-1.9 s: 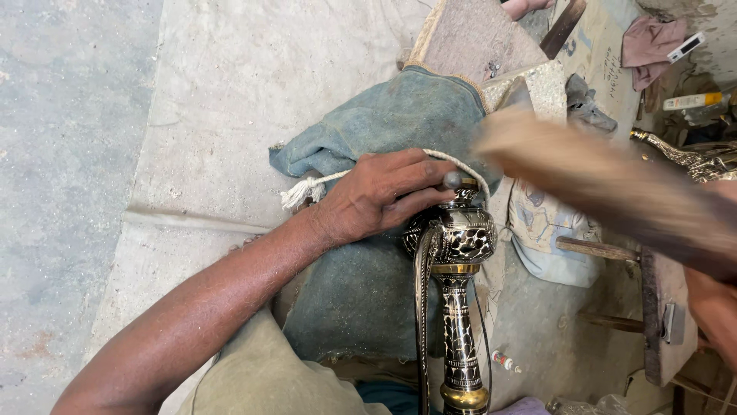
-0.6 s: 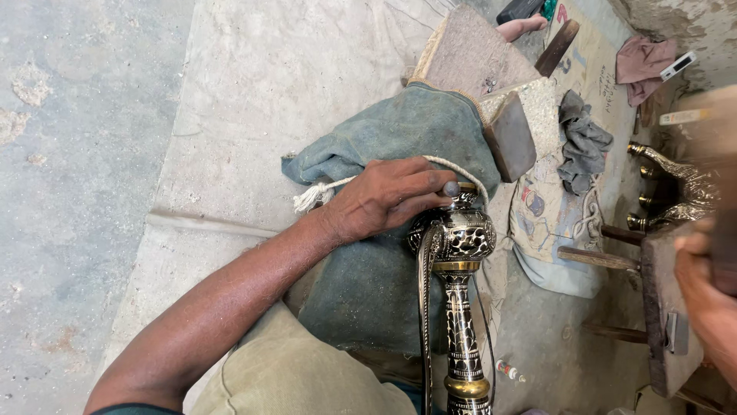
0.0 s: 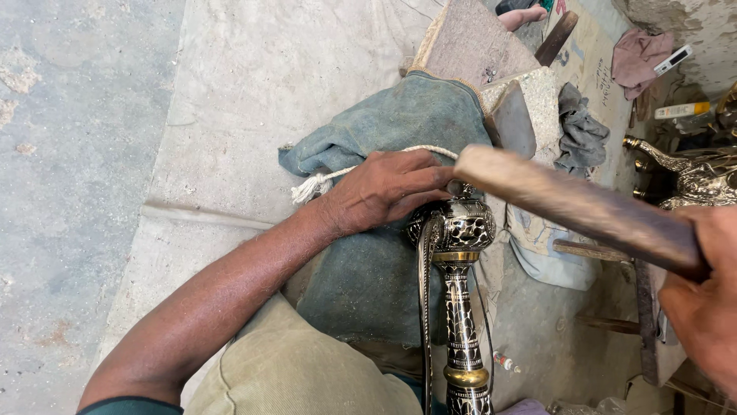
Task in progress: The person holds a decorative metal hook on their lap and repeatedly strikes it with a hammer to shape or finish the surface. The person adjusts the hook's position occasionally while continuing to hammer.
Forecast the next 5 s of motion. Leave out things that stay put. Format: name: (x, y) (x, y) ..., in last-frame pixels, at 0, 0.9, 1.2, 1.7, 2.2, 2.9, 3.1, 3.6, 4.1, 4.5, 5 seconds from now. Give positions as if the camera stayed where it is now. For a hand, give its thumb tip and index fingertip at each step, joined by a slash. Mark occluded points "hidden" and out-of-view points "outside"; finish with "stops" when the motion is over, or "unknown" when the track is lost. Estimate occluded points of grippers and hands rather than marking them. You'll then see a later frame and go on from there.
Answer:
wooden mallet stick: (582, 211) (727, 280) (608, 220) (678, 300) (610, 216) (629, 207) (669, 208) hidden hidden hidden hidden
small metal punch: (455, 189) (463, 189) (460, 194) (448, 148) (470, 176) (464, 180) (396, 139) (345, 183) (363, 282) (240, 178) (356, 135)
engraved black and brass vase with handles: (456, 265) (456, 265) (456, 265) (456, 265) (456, 265) (456, 265) (456, 265) (456, 265) (467, 254) (439, 239) (418, 247)
left hand: (444, 200)/(459, 175) (446, 202)/(465, 174) (443, 204)/(466, 178) (445, 172)/(455, 145) (452, 190)/(474, 161) (448, 193)/(461, 171) (418, 160)/(420, 146) (353, 206)/(355, 210) (370, 279)/(360, 284) (281, 193)/(276, 194) (342, 162)/(362, 134)
right hand: (653, 272)/(659, 233) (656, 275)/(659, 236) (651, 275)/(652, 235) (651, 277)/(652, 236) (640, 269)/(639, 230) (631, 264)/(623, 221) (593, 273)/(607, 255) (427, 320)/(424, 313) (568, 333)/(572, 268) (387, 379)/(391, 360) (378, 319)/(381, 305)

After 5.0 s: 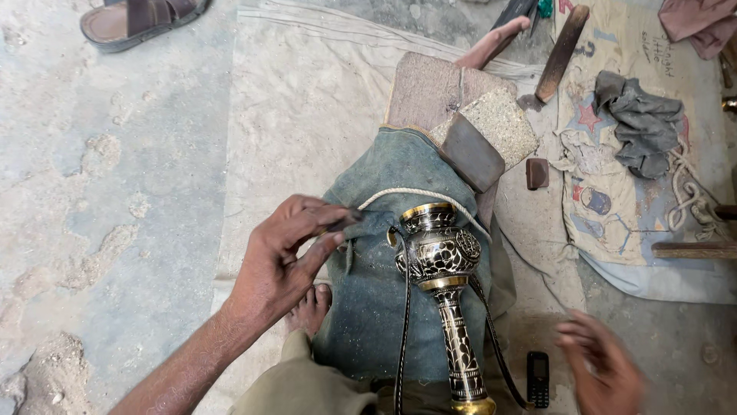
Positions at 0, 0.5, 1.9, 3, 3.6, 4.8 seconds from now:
wooden mallet stick: hidden hidden (534, 228) (511, 243) (536, 242) (515, 259)
small metal punch: (343, 219) (454, 187) (474, 201) (472, 210) (477, 211) (477, 218)
left hand: (336, 241)/(348, 217) (449, 213)/(452, 191) (469, 221)/(475, 194) (464, 228)/(475, 200) (470, 226)/(480, 202) (467, 232)/(483, 208)
right hand: (499, 369)/(503, 353) (492, 369)/(498, 357) (512, 283)/(530, 269) (501, 293)/(514, 283) (504, 290)/(516, 281) (496, 309)/(510, 299)

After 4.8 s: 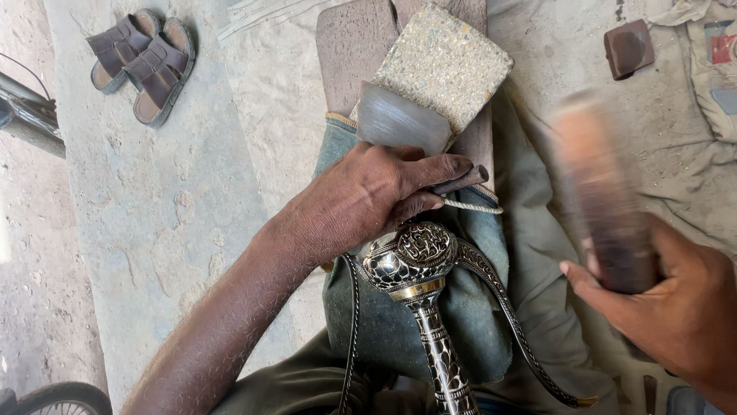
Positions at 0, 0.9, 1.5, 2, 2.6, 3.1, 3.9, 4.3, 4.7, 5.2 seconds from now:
wooden mallet stick: (605, 196) (658, 247) outside (599, 200) (687, 127) (600, 190) outside outside outside (652, 189)
small metal punch: (462, 181) (357, 149) (369, 184) (361, 196) (376, 189) (367, 196) (383, 199) (381, 202) (388, 205) (389, 204)
left hand: (445, 207)/(472, 161) (375, 179)/(361, 175) (379, 210)/(357, 196) (373, 223)/(371, 193) (379, 217)/(379, 185) (373, 221)/(378, 186) (371, 226)/(386, 189) (367, 229)/(387, 193) (375, 228)/(393, 187) (373, 229)/(395, 184)
right hand: (572, 278)/(598, 260) (617, 280)/(630, 262) outside outside/(727, 160) outside outside outside outside/(721, 177) outside outside

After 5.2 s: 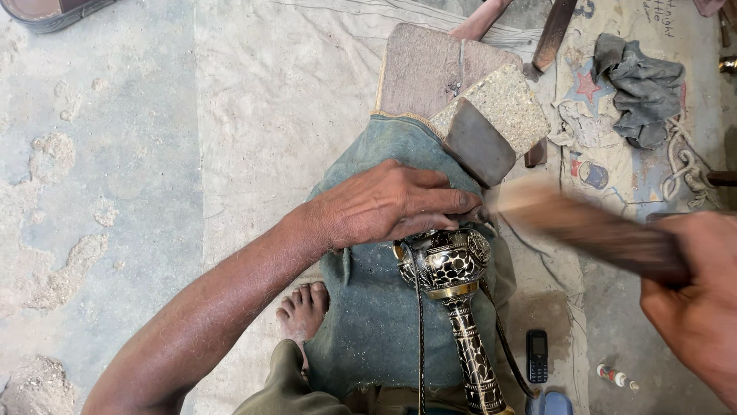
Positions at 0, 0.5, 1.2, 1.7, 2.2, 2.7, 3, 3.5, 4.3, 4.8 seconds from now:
wooden mallet stick: (593, 231) (597, 241) (571, 218) (635, 196) (564, 211) (617, 199) (568, 225) (580, 215) (561, 235) (612, 221)
small metal punch: (472, 214) (471, 213) (469, 199) (466, 180) (473, 192) (476, 192) (471, 197) (479, 199) (474, 205) (484, 205)
left hand: (451, 232)/(477, 200) (455, 227)/(475, 199) (460, 224)/(475, 193) (463, 211)/(458, 184) (465, 217)/(471, 187) (464, 216)/(478, 183) (461, 219)/(478, 184) (462, 220)/(482, 189) (465, 222)/(484, 192) (469, 225)/(494, 195)
right hand: (640, 260)/(647, 243) (643, 265)/(650, 250) (614, 264)/(616, 236) (628, 257)/(636, 247) (614, 264)/(613, 228) (611, 261)/(618, 230) (600, 263)/(614, 236) (603, 264)/(604, 240) (598, 276)/(611, 250) (600, 276)/(610, 244)

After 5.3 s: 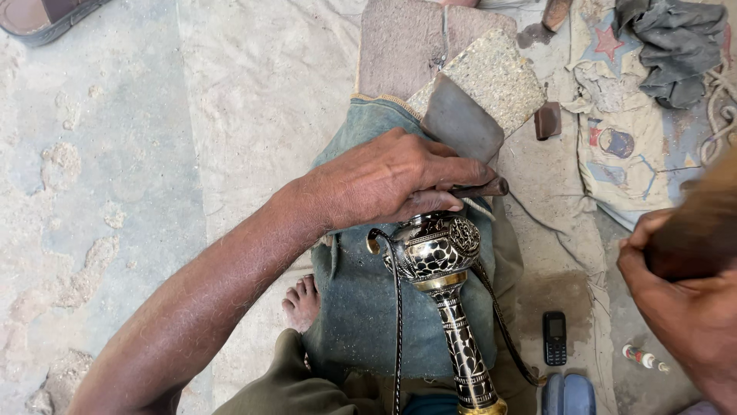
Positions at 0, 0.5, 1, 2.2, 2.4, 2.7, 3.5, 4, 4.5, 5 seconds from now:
wooden mallet stick: (702, 225) (612, 232) (551, 188) (580, 176) (602, 168) (530, 200) (609, 205) (530, 220) (544, 220) (566, 209)
small metal punch: (481, 189) (459, 163) (464, 161) (474, 171) (472, 174) (470, 178) (480, 184) (475, 189) (476, 194) (475, 188)
left hand: (463, 211)/(488, 181) (453, 195)/(455, 161) (463, 187)/(460, 156) (458, 194)/(479, 162) (457, 196)/(476, 164) (460, 194)/(483, 167) (464, 203)/(493, 176) (464, 206)/(487, 180) (463, 207)/(492, 181) (463, 204)/(488, 175)
right hand: (614, 251)/(627, 237) (516, 225)/(547, 209) (581, 233)/(589, 200) (561, 236)/(566, 212) (561, 233)/(570, 207) (552, 240)/(558, 214) (546, 250)/(557, 230) (541, 256)/(552, 236) (544, 255)/(554, 235) (530, 254)/(543, 237)

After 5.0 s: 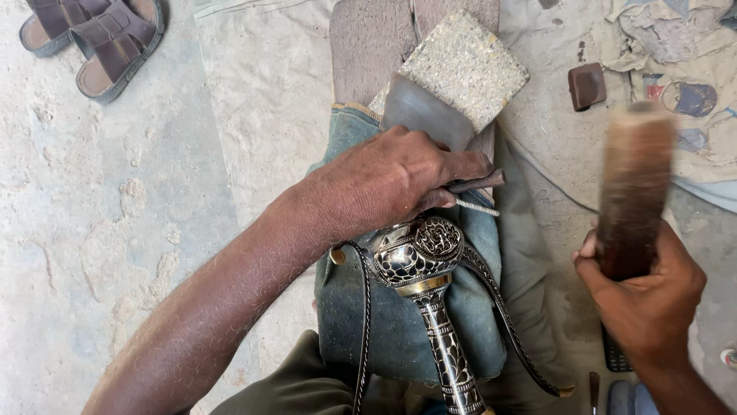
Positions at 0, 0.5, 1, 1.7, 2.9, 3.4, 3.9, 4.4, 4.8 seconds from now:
wooden mallet stick: (633, 194) (568, 206) (588, 205) (628, 261) (604, 190) outside outside (609, 163) (475, 188)
small metal punch: (477, 183) (476, 183) (502, 183) hidden (446, 179) (452, 166) (362, 172) (362, 185) hidden
left hand: (461, 204)/(494, 166) (468, 202)/(503, 162) (474, 177)/(491, 169) (479, 173)/(483, 173) (434, 205)/(456, 161) (435, 204)/(445, 161) (375, 202)/(371, 174) (384, 212)/(365, 188) (386, 217)/(380, 199)
right hand: (582, 253)/(599, 232) (580, 272)/(590, 243) (560, 273)/(572, 247) (585, 251)/(602, 239) (617, 258)/(640, 252) (648, 217)/(686, 196) (718, 298)/outside outside (682, 230)/(551, 126)

